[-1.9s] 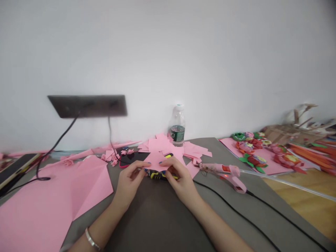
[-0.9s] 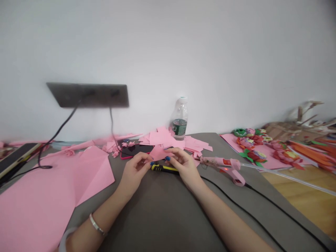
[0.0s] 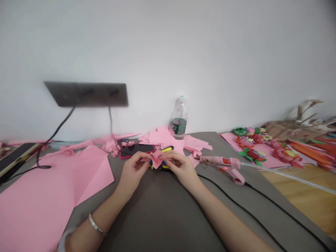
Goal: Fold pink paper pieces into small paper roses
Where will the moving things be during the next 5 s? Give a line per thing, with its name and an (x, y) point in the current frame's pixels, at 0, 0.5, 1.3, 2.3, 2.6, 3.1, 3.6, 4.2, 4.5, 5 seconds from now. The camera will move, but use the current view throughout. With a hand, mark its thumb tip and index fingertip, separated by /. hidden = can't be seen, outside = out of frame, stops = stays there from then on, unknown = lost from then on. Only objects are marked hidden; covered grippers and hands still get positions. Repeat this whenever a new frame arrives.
left hand: (150, 160)/(152, 160) (151, 165)/(157, 162) (153, 164)/(159, 163) (156, 162)/(153, 152) (155, 162)/(153, 157) (156, 167)/(156, 160) (155, 167)/(155, 162) (158, 165)/(158, 161) (158, 162)/(157, 160) (161, 169)/(157, 167)
right hand: (163, 160)/(160, 159) (165, 157)/(168, 157) (161, 162)/(163, 160) (163, 160)/(161, 159) (159, 165)/(161, 162) (159, 166)/(160, 162) (158, 165)/(160, 165) (157, 164)/(162, 164) (161, 161)/(163, 168) (161, 161)/(164, 168)

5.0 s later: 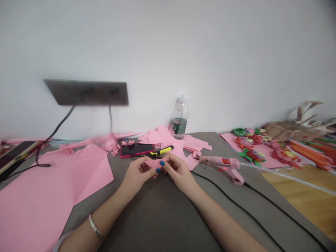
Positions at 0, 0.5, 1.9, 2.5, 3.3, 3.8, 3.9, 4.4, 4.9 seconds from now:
left hand: (161, 168)/(157, 166) (162, 170)/(161, 167) (158, 163)/(162, 166) (155, 161)/(159, 164) (156, 162)/(158, 171) (156, 162)/(157, 171) (156, 162)/(157, 171) (160, 167)/(159, 170) (159, 164)/(157, 170)
right hand: (161, 161)/(164, 168) (161, 161)/(165, 160) (164, 164)/(158, 167) (164, 160)/(164, 163) (159, 165)/(162, 167) (159, 165)/(162, 170) (159, 166)/(162, 170) (158, 167)/(162, 171) (157, 168)/(161, 172)

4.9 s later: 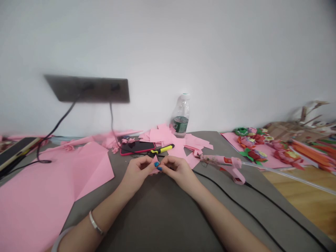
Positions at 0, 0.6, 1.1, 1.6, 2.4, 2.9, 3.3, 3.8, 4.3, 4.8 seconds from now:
left hand: (160, 162)/(158, 168) (156, 159)/(159, 160) (162, 165)/(161, 167) (156, 158)/(156, 159) (155, 157)/(157, 157) (156, 158)/(157, 158) (156, 158)/(157, 158) (158, 160)/(161, 161) stops
right hand: (158, 166)/(161, 170) (160, 160)/(163, 165) (162, 161)/(163, 166) (163, 165)/(157, 165) (163, 167)/(156, 164) (164, 168)/(155, 166) (164, 167)/(155, 166) (161, 167)/(156, 168) (164, 161)/(164, 165) (164, 160)/(169, 166)

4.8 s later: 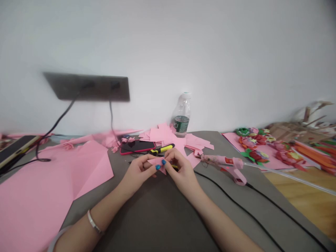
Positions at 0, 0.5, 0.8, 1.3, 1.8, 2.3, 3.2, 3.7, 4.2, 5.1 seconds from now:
small pink folded paper piece: (158, 163) (159, 164) (159, 166) (160, 168) (158, 165) (157, 163) (157, 163) (156, 164) (157, 167) (158, 172)
left hand: (162, 165)/(163, 161) (160, 166)/(162, 159) (160, 167)/(159, 158) (163, 168)/(161, 169) (160, 161)/(159, 165) (160, 161)/(158, 166) (159, 161)/(163, 161) (161, 165)/(164, 162) (161, 164)/(164, 165) (166, 169)/(167, 179)

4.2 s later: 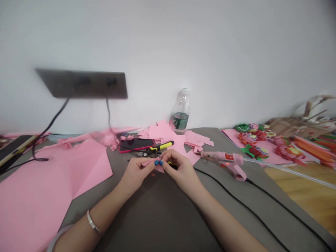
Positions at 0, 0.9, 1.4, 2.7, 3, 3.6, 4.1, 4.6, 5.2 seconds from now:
left hand: (160, 161)/(164, 162) (165, 166)/(166, 177) (165, 169)/(163, 180) (156, 154)/(160, 166) (161, 163)/(160, 157) (156, 157)/(156, 160) (162, 164)/(162, 157) (162, 163)/(161, 159) (163, 168)/(159, 162)
right hand: (162, 162)/(165, 164) (161, 160)/(162, 165) (161, 160)/(162, 165) (165, 154)/(165, 157) (161, 159)/(161, 160) (161, 165)/(157, 169) (162, 160)/(165, 163) (162, 160)/(163, 160) (162, 159)/(166, 164)

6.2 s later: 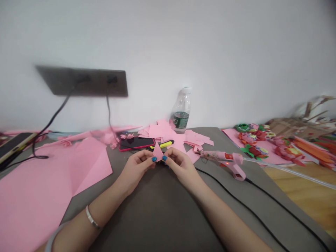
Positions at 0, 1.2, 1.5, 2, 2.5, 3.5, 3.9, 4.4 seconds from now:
small pink folded paper piece: (158, 153) (160, 165) (156, 162) (157, 162) (159, 163) stops
left hand: (158, 158)/(156, 158) (163, 161)/(159, 163) (158, 157)/(157, 156) (158, 156)/(155, 158) (158, 158)/(158, 160) (159, 160)/(160, 158) (160, 161)/(160, 159) (161, 162)/(162, 162)
right hand: (162, 157)/(165, 160) (165, 158)/(162, 158) (162, 161)/(158, 164) (166, 157)/(166, 166) (162, 159)/(160, 162) (161, 161)/(161, 163) stops

